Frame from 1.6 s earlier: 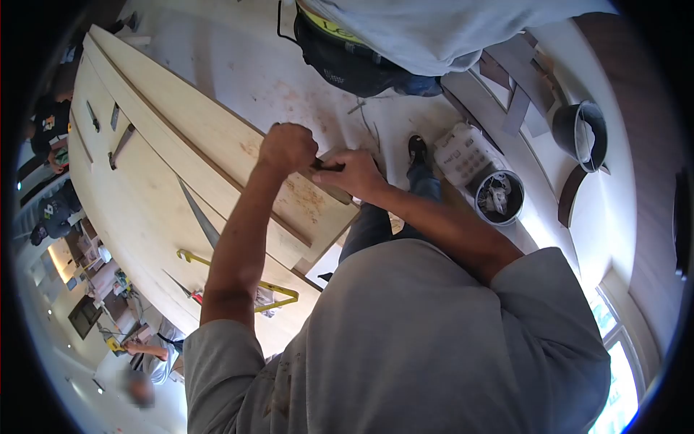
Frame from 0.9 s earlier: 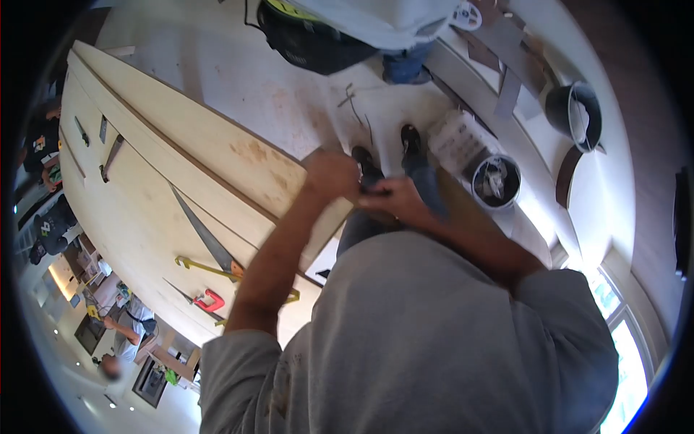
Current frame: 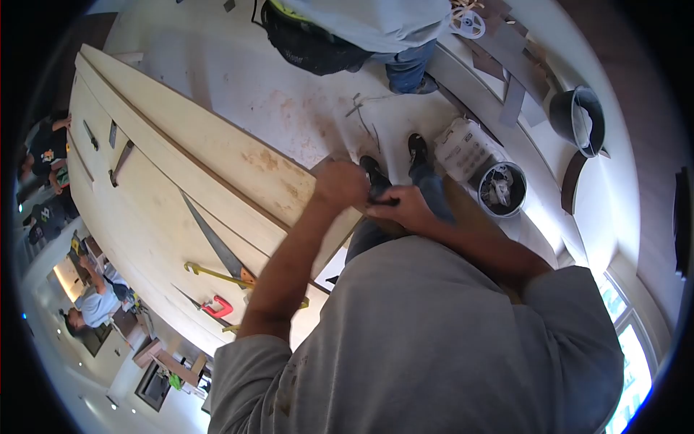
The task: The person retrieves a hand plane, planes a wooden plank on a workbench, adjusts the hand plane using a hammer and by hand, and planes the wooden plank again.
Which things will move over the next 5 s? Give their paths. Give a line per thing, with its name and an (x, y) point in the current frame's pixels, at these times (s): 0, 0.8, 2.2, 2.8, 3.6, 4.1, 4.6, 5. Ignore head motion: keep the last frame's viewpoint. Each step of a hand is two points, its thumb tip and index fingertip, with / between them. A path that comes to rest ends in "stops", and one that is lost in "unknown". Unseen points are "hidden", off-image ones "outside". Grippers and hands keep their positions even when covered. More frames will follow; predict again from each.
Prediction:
wooden hand plane: (377, 201) (284, 141) (253, 142) (355, 179) (337, 221) (263, 214) (256, 254) (270, 288)
left hand: (356, 184)/(349, 182) (281, 132)/(276, 131) (249, 115)/(243, 119) (308, 126)/(312, 126) (308, 182)/(296, 183) (231, 280)/(233, 259) (184, 319)/(182, 274) (221, 305)/(221, 277)
right hand: (366, 211)/(375, 202) (282, 154)/(298, 147) (251, 161)/(264, 145) (368, 197)/(375, 184) (337, 240)/(335, 225) (287, 223)/(274, 200) (280, 278)/(265, 255) (293, 310)/(265, 283)

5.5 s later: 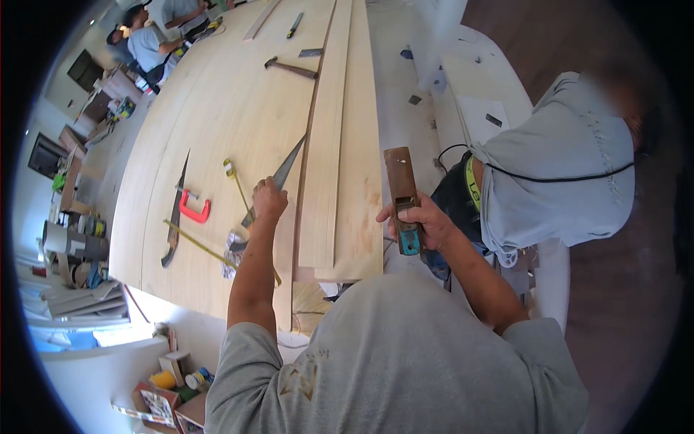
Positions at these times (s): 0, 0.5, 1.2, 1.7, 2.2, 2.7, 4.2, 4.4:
wooden hand plane: (403, 199) (400, 171) (366, 174) (378, 187) (406, 164) (414, 179) (397, 139) (401, 134)
wide hand saw with orange and black handle: (281, 177) (302, 160) (289, 192) (278, 190) (326, 212) (333, 212) (332, 183) (332, 182)
left hand: (282, 192)/(272, 183) (294, 165)/(286, 162) (286, 178)/(277, 172) (279, 152)/(278, 166) (337, 199)/(320, 210) (343, 205)/(320, 212) (353, 160)/(332, 172) (350, 159)/(334, 170)
right hand: (403, 215)/(390, 199) (392, 188)/(387, 177) (358, 186)/(356, 171) (372, 195)/(370, 178) (392, 177)/(396, 162) (401, 192)/(405, 173) (394, 151)/(381, 136) (393, 140)/(389, 125)

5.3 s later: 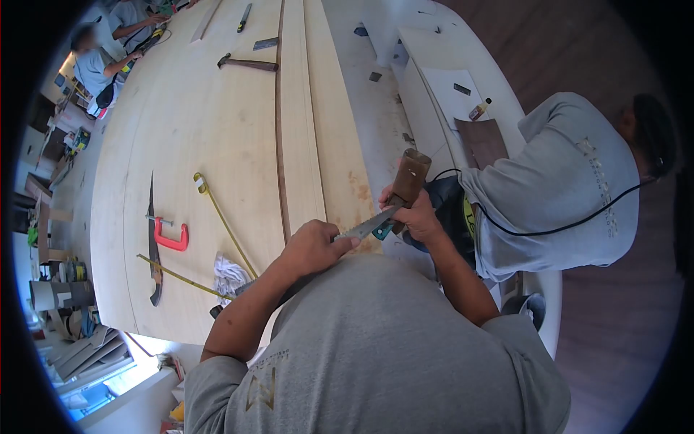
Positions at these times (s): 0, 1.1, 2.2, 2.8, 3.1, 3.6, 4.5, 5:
wooden hand plane: (403, 193) (415, 202) (353, 238) (363, 234) (355, 226) (352, 187) (337, 163) (334, 169)
wide hand saw with orange and black handle: (331, 247) (297, 249) (293, 247) (280, 246) (260, 227) (255, 228) (253, 213) (253, 213)
claw hammer with dark wooden handle: (247, 63) (247, 63) (247, 63) (247, 63) (247, 63) (247, 63) (242, 73) (245, 133)
left hand: (355, 241)/(328, 252) (308, 234)/(294, 254) (299, 243)/(292, 262) (278, 227)/(273, 250) (228, 181)/(237, 198) (226, 175)/(219, 186) (270, 67)/(265, 72) (238, 138)/(238, 141)
right hand: (387, 211)/(389, 192) (382, 208)/(382, 174) (338, 246)/(331, 220) (340, 245)/(337, 227) (349, 244)/(353, 235) (353, 198)/(361, 190) (344, 175)/(346, 155) (342, 180)/(344, 162)

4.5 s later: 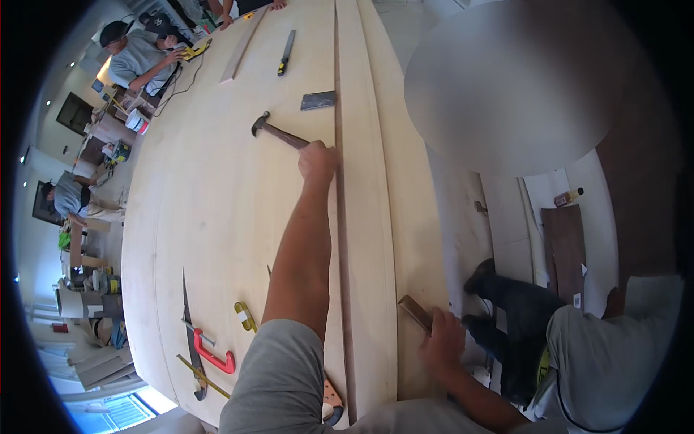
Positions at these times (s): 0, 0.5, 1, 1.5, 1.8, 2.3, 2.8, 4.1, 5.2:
wooden hand plane: (423, 319) (420, 326) (418, 341) (419, 337) (418, 339) (417, 343) (418, 343) (443, 353) outside
claw hammer with dark wooden handle: (290, 139) (270, 302) outside outside outside outside outside outside outside
left hand: (330, 148)/(323, 151) (295, 301)/(295, 305) outside outside outside outside outside outside outside
right hand: (430, 335)/(436, 311) (426, 340)/(433, 321) (425, 352)/(430, 339) (424, 347)/(430, 333) (422, 349)/(428, 336) (423, 351)/(429, 339) (423, 351)/(430, 339) (433, 345)/(426, 351) outside

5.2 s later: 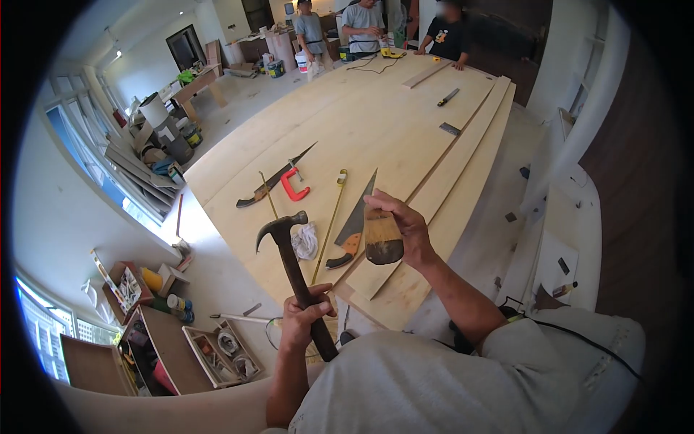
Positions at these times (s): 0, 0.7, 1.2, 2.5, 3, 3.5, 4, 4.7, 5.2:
wooden hand plane: (382, 231) (386, 199) (396, 189) (365, 244) (354, 273) (332, 272) (337, 264) (346, 265) (366, 243)
claw hammer with dark wooden handle: (301, 284) (324, 287) (348, 285) (328, 281) (315, 290) (313, 286) (314, 288) stops
left hand: (327, 306)/(329, 287) (347, 310)/(340, 291) (349, 300)/(335, 299) (328, 291)/(331, 301) (313, 285)/(322, 299) (311, 285)/(319, 302) (311, 287)/(319, 301) (320, 289)/(326, 304) (318, 289)/(324, 302)
right hand: (371, 237)/(371, 201) (379, 203)/(374, 205) (373, 197)/(385, 188) (357, 257)/(353, 248) (345, 257)/(337, 233) (327, 266)/(317, 242) (329, 270)/(321, 241) (337, 277)/(330, 246) (355, 260)/(353, 249)

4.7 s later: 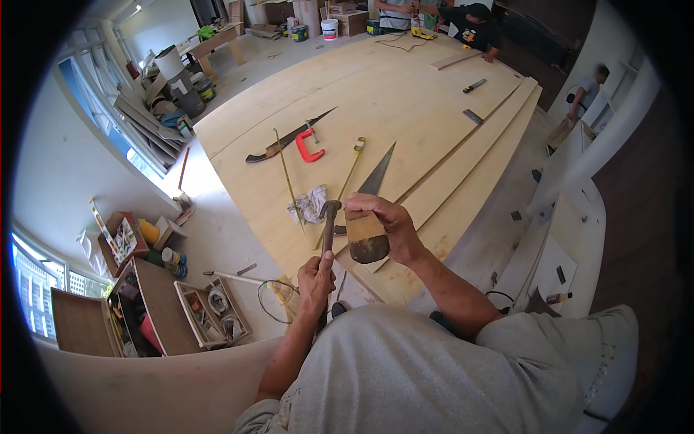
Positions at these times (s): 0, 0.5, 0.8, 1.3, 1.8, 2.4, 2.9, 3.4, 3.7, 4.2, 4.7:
wooden hand plane: (365, 230) (388, 210) (399, 221) (422, 251) (430, 290) (428, 293) (429, 264) (441, 273) (439, 290) (435, 280) (468, 274)
claw hammer with dark wooden handle: (326, 252) (323, 254) (317, 258) (328, 226) (396, 157) (424, 159) stops
left hand: (329, 253)/(332, 270) (326, 253)/(331, 268) (321, 252)/(324, 268) (335, 222)/(333, 228) (400, 161)/(395, 162) (411, 231)/(410, 217) (411, 293)/(427, 258) (419, 303)/(438, 258) (416, 318)/(438, 280) (427, 306)/(428, 271) (453, 294)/(464, 267)
right hand: (354, 241)/(351, 207) (375, 226)/(373, 214) (391, 228)/(392, 224) (416, 258)/(416, 254) (420, 297)/(423, 292) (423, 300)/(422, 296) (430, 271)/(426, 264) (446, 268)/(435, 270) (443, 272)/(438, 279) (450, 270)/(450, 272) (463, 276)/(456, 276)

